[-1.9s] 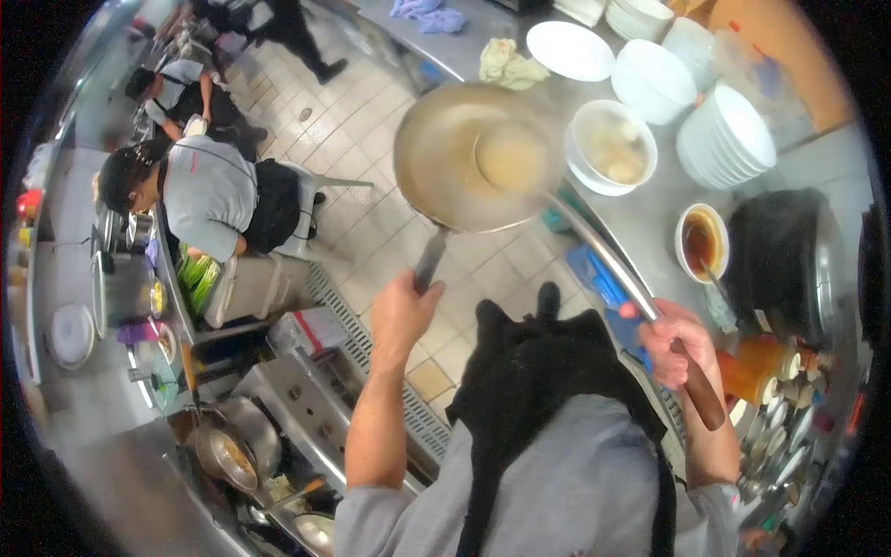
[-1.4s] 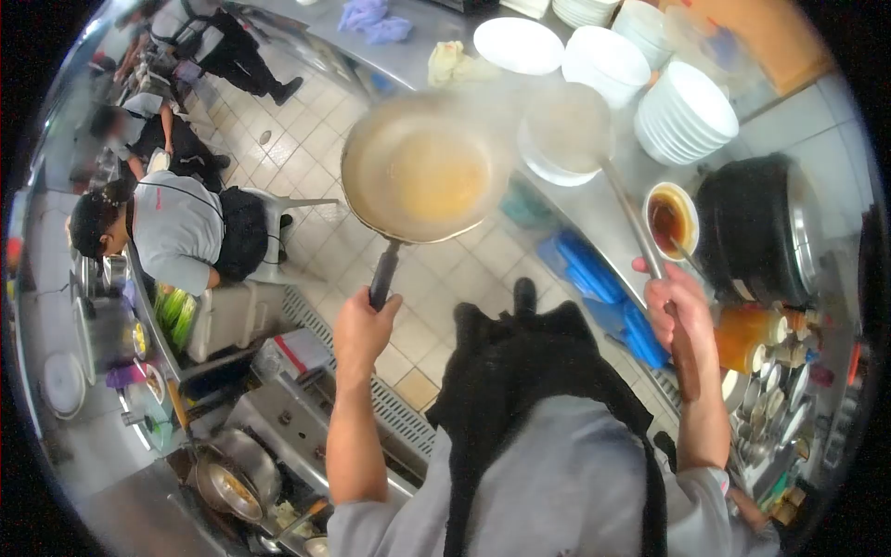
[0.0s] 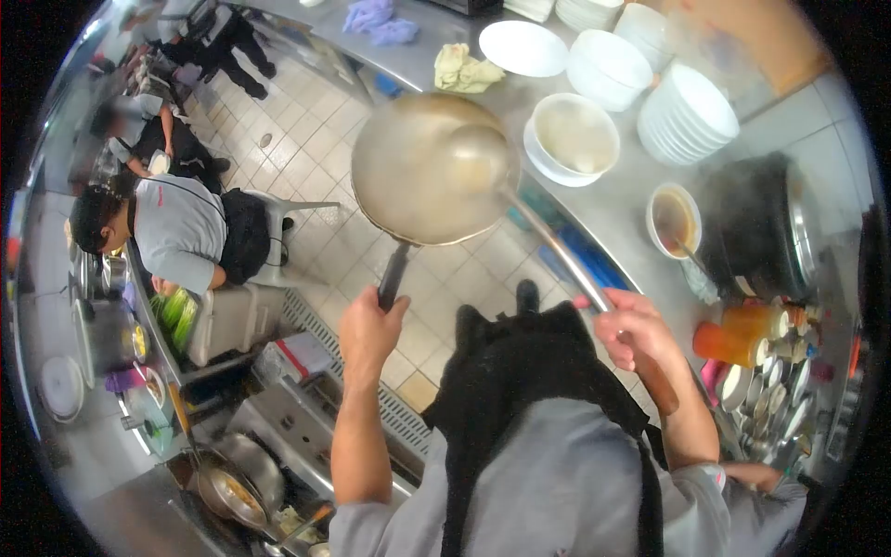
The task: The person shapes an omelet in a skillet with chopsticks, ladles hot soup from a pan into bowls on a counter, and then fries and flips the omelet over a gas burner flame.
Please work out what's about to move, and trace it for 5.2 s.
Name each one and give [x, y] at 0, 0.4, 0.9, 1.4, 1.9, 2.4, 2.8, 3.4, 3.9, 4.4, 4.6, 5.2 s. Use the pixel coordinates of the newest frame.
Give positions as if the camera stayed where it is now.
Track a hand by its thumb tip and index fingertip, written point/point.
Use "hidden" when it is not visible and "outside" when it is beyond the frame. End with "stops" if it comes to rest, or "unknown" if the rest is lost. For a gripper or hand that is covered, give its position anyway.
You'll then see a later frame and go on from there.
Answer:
metal pan with black handle: [434, 170] [425, 183] [396, 208] [394, 395] outside outside outside outside outside outside outside outside
large steel ladle with wooden grip: [536, 223] [604, 194] [614, 158] [383, 165] outside outside outside outside outside outside outside outside
left hand: [406, 300]/[381, 312] [397, 316]/[374, 329] [391, 352]/[374, 369] [499, 477]/[502, 482] outside outside outside outside outside outside outside outside
right hand: [605, 321]/[583, 305] [655, 309]/[633, 287] [636, 279]/[638, 249] [524, 254]/[500, 224] [539, 554]/[508, 543] outside outside outside outside outside outside outside

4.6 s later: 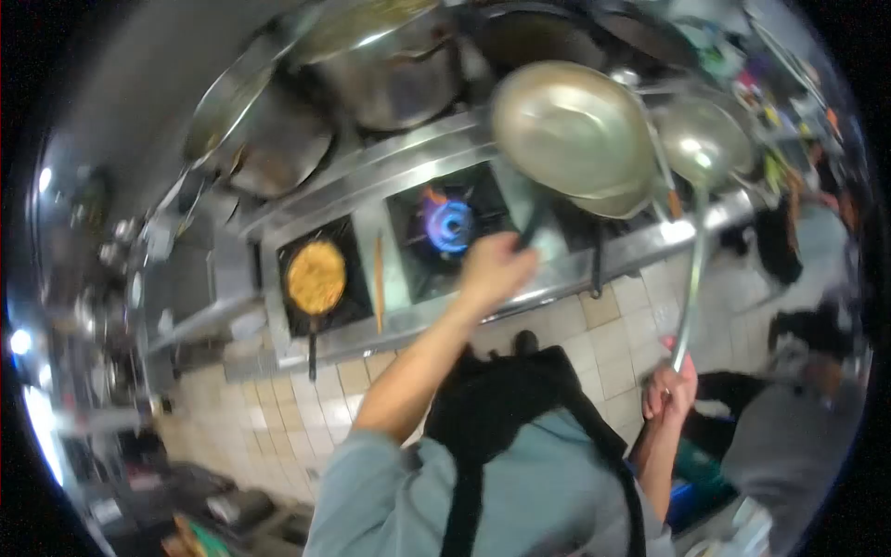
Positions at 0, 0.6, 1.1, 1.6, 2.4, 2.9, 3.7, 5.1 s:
metal pan with black handle: [571, 130] [604, 160] stops
large steel ladle with wooden grip: [699, 237] [665, 253] [626, 225] [583, 226] [250, 190] [167, 222] [197, 196] [197, 196]
pair of long wooden chopsticks: [379, 281] [379, 281] [379, 281] [379, 281] [379, 281] [379, 281] [375, 276] [573, 348]
left hand: [535, 255]/[523, 250] [512, 239]/[526, 251] [499, 316]/[502, 318] [503, 314]/[504, 319] [248, 355]/[248, 339] [146, 265]/[140, 265] [178, 311]/[163, 290] [573, 394]/[582, 395]
right hand: [667, 368]/[667, 338] [658, 376]/[651, 355] [637, 369]/[637, 346] [605, 366]/[609, 340] [273, 358]/[265, 316] [330, 356]/[334, 345] [375, 313]/[379, 296] [544, 433]/[538, 429]

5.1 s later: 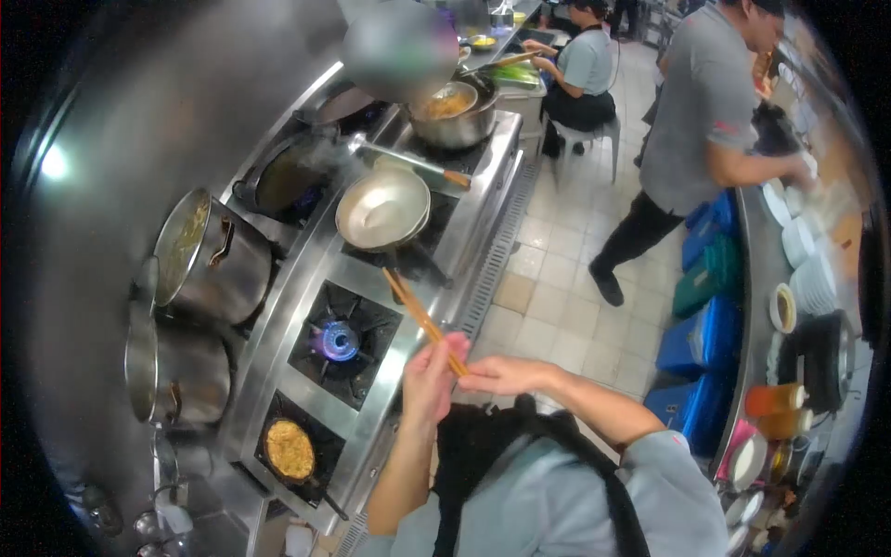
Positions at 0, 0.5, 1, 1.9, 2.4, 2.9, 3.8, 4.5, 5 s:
pair of long wooden chopsticks: [425, 322] [487, 180] [444, 105] [448, 114] [448, 114] [448, 114] hidden hidden hidden
left hand: [441, 343]/[456, 338] [502, 218]/[507, 219] [441, 99]/[448, 105] [393, 125]/[376, 125] [465, 320]/[461, 319] [441, 368]/[442, 378] [418, 361]/[420, 367] [504, 418]/[497, 445] [498, 510]/[513, 510]
right hand: [463, 385]/[468, 390] [508, 243]/[504, 257] [534, 188]/[529, 199] [486, 170]/[492, 184] [507, 219]/[515, 225] [525, 251]/[534, 255] [518, 294]/[524, 297] [493, 304]/[500, 303] [436, 420]/[439, 416]

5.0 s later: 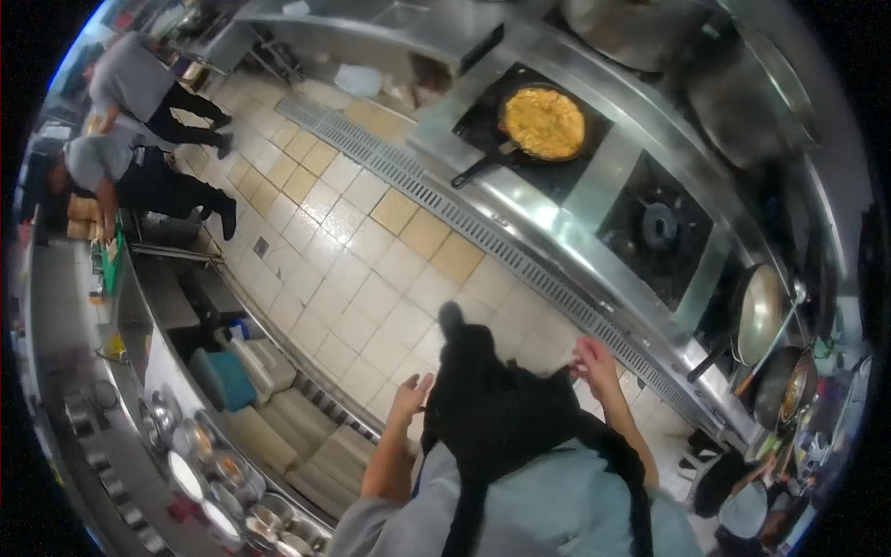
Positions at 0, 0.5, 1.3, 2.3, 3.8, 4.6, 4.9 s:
black skillet with omelet: [543, 123] [543, 123] [532, 112] [532, 121] [690, 36] [573, 115] [539, 118]
left hand: [438, 376]/[422, 377] [324, 313]/[321, 316] [271, 261]/[288, 257] [267, 236]/[270, 233] [287, 194]/[290, 191] [283, 197]/[286, 194] [275, 226]/[276, 222]
right hand: [582, 345]/[578, 341] [486, 201]/[479, 200] [482, 163]/[468, 169] [483, 158]/[469, 159] [577, 63]/[560, 76] [507, 151]/[501, 157] [485, 152]/[478, 159]

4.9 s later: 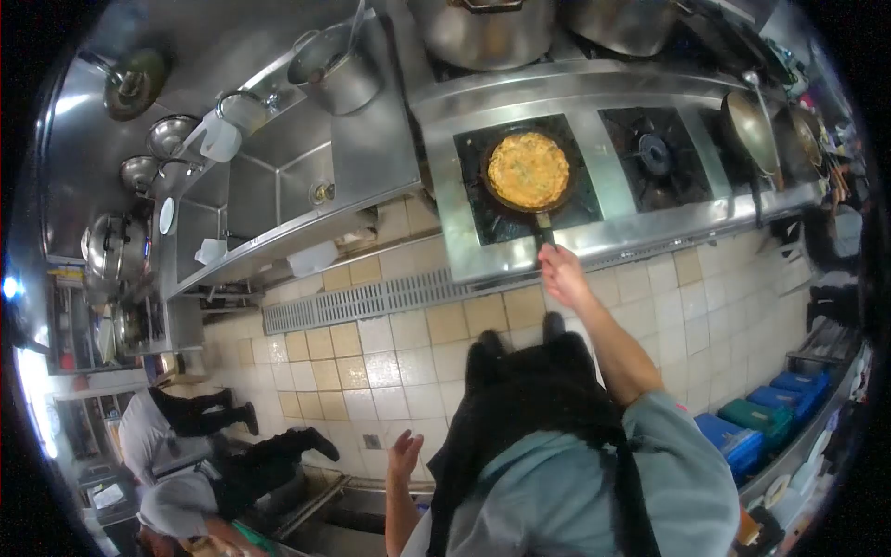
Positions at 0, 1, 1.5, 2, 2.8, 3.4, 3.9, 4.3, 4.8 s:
left hand: [420, 438]/[410, 432] [406, 416]/[402, 415] [416, 475]/[413, 472] [429, 476]/[424, 474] [404, 473]/[413, 468] [419, 425]/[421, 427] [441, 402]/[428, 401] [437, 395]/[424, 396] [417, 396]/[406, 392]
right hand: [545, 247]/[546, 257] [579, 326]/[575, 327] [558, 273]/[566, 269] [552, 270]/[556, 267] [550, 279]/[559, 276] [589, 433]/[572, 406] [574, 260]/[564, 262] [563, 253]/[558, 260] [567, 263]/[562, 272]

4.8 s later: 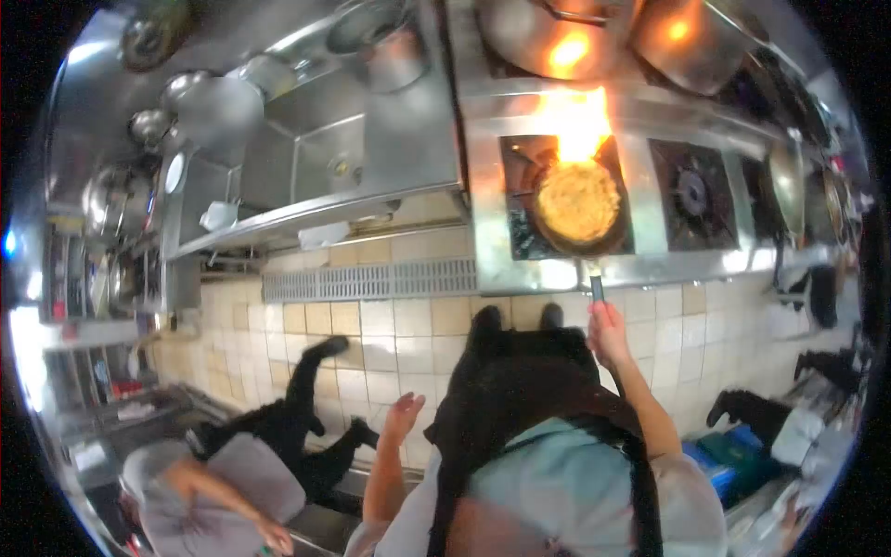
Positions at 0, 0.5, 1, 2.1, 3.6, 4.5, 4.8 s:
black skillet with omelet: [578, 203] [576, 190] [570, 191] [569, 191] [565, 201] [565, 190] [565, 191]
left hand: [423, 401]/[410, 392] [415, 388]/[403, 380] [412, 401]/[416, 391] [427, 389]/[423, 371] [430, 372]/[419, 364] [416, 386]/[408, 380] [419, 388]/[417, 382]
right hand: [600, 297]/[593, 305] [590, 282]/[586, 291] [597, 281]/[589, 292] [623, 375]/[614, 371] [590, 294]/[583, 306] [585, 291]/[573, 296] [592, 313]/[581, 315]

